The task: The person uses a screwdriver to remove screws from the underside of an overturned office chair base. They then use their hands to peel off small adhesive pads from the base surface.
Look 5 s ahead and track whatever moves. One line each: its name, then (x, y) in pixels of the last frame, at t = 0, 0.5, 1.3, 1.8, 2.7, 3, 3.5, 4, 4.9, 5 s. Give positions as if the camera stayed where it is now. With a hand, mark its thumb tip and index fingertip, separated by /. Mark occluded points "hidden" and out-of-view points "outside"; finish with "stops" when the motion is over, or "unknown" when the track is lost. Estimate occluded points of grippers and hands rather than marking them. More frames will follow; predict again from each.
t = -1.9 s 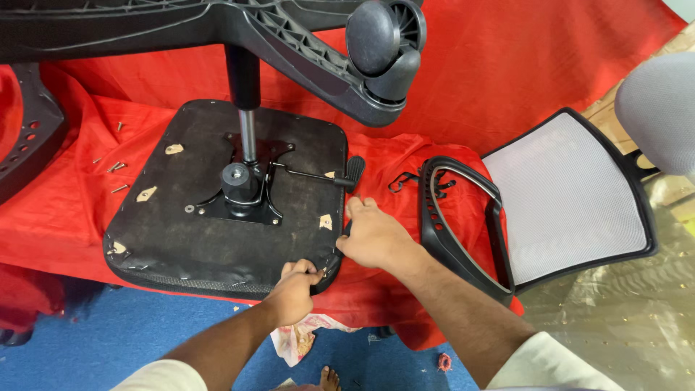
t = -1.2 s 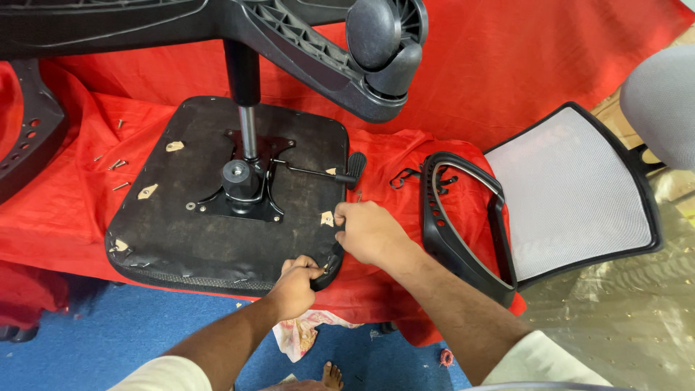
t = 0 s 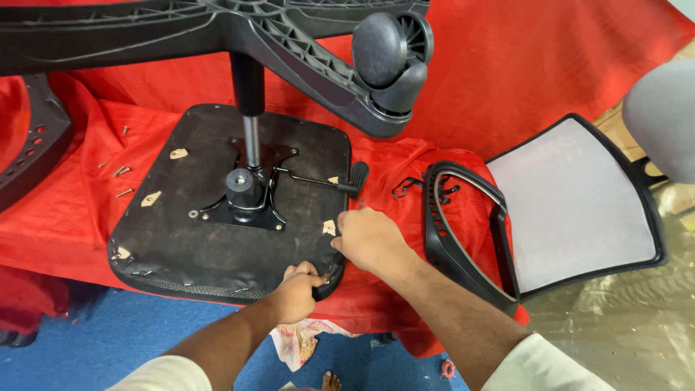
left hand: (305, 296)/(329, 282) (305, 294)/(328, 281) (304, 296)/(328, 280) (307, 296)/(328, 282) (304, 301)/(328, 279) (302, 304)/(327, 276) (309, 305)/(328, 269) (305, 295)/(327, 267) (340, 272)/(333, 260) (341, 268)/(334, 262)
right hand: (337, 245)/(348, 235) (346, 243)/(358, 230) (343, 249)/(363, 239) (338, 242)/(359, 241) (356, 246)/(363, 229) (342, 242)/(365, 235) (345, 237)/(361, 236) (346, 241)/(362, 228) (341, 235)/(353, 219) (336, 232)/(351, 219)

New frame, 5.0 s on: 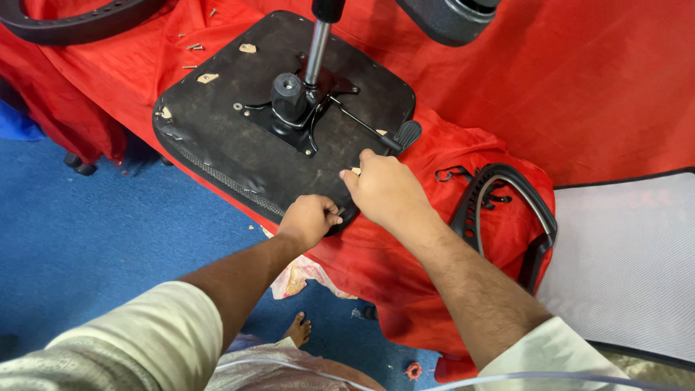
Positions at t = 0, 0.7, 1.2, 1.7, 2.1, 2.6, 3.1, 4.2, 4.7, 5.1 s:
black-handled screwdriver: (351, 204) (353, 204) (340, 209) (349, 194) (353, 183) (344, 195) (339, 202) (336, 204) (342, 208) (348, 202)
left hand: (340, 221)/(336, 213) (326, 227)/(327, 222) (321, 223)/(326, 221) (324, 224)/(326, 220) (324, 225)/(326, 222) (319, 220)/(325, 223) (310, 228)/(322, 230) (317, 226)/(326, 227) (316, 239)/(321, 234) (311, 234)/(322, 231)
right hand: (346, 176)/(367, 173) (355, 191)/(356, 166) (338, 192)/(347, 166) (348, 187)/(356, 161) (340, 189)/(360, 174) (348, 180)/(374, 176) (342, 187)/(359, 183) (339, 189)/(362, 184) (343, 188)/(361, 185) (355, 202)/(363, 183)

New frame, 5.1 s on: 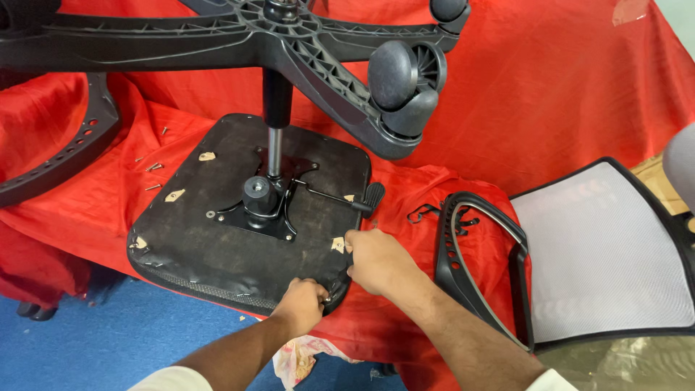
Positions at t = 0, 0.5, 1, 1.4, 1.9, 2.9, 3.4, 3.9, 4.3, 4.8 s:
right hand: (351, 272)/(353, 251) (346, 268)/(350, 245) (343, 261)/(349, 242) (344, 264)/(354, 240) (337, 264)/(352, 251) (340, 259)/(357, 251) (346, 264)/(355, 253) (348, 268)/(351, 249) (333, 264)/(346, 232) (336, 262)/(348, 240)

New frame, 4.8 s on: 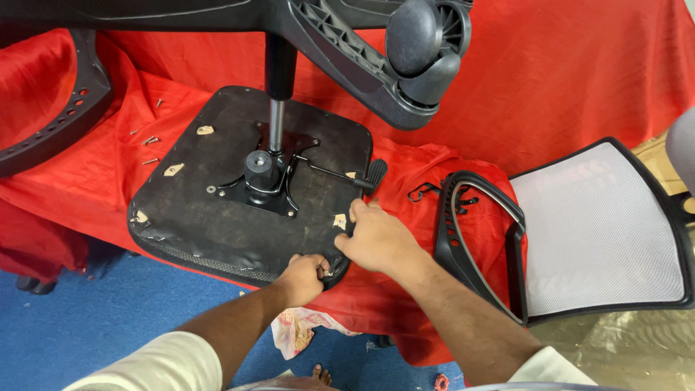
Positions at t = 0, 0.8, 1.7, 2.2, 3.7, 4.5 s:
right hand: (343, 238)/(355, 217) (347, 234)/(357, 225) (347, 243)/(350, 215) (348, 242)/(356, 222) (351, 237)/(366, 212) (352, 249)/(360, 234)

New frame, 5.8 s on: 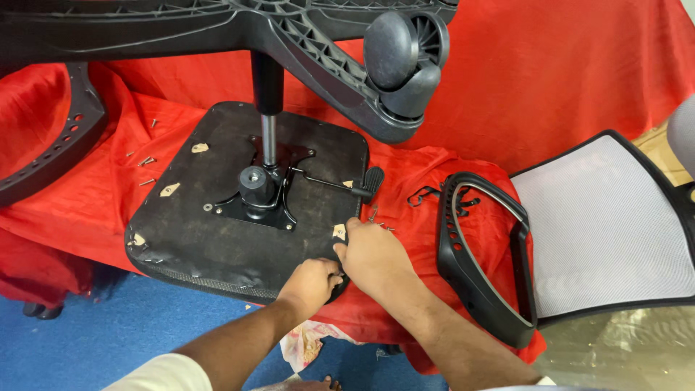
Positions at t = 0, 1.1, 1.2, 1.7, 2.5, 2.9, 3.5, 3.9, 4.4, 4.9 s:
right hand: (340, 249)/(354, 239) (343, 251)/(361, 241) (338, 255)/(353, 224) (339, 260)/(356, 243) (346, 254)/(353, 237) (351, 262)/(348, 231) (346, 259)/(346, 225) (338, 249)/(356, 243) stops

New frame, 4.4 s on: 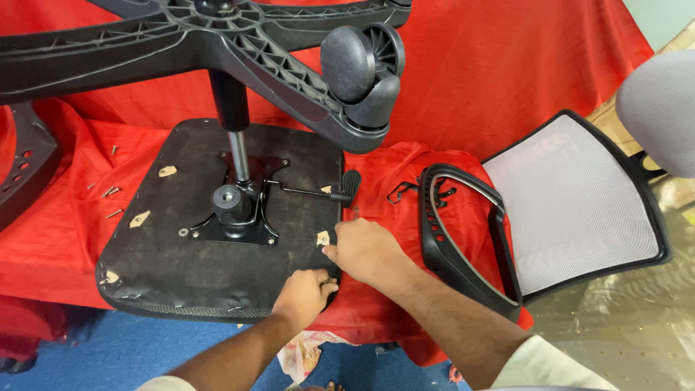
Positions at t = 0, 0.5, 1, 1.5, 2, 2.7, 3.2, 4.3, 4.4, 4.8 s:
black-handled screwdriver: (333, 268) (331, 269) (332, 272) (331, 268) (331, 269) (329, 271) (333, 267) (341, 258) (341, 260) (345, 254)
left hand: (334, 285)/(329, 287) (326, 284)/(329, 283) (323, 295)/(321, 293) (310, 314)/(312, 310) (313, 323)/(317, 306) (303, 316)/(316, 299) (308, 311)/(319, 291) (315, 317)/(329, 287) (317, 317)/(329, 286) (320, 316)/(332, 280)
right hand: (328, 252)/(346, 242) (327, 256)/(343, 243) (336, 263)/(344, 245) (337, 261)/(340, 241) (333, 256)/(338, 237) (326, 261)/(337, 243) (332, 258)/(342, 238) (341, 243)/(357, 248) (342, 236)/(363, 251) (349, 236)/(362, 236)

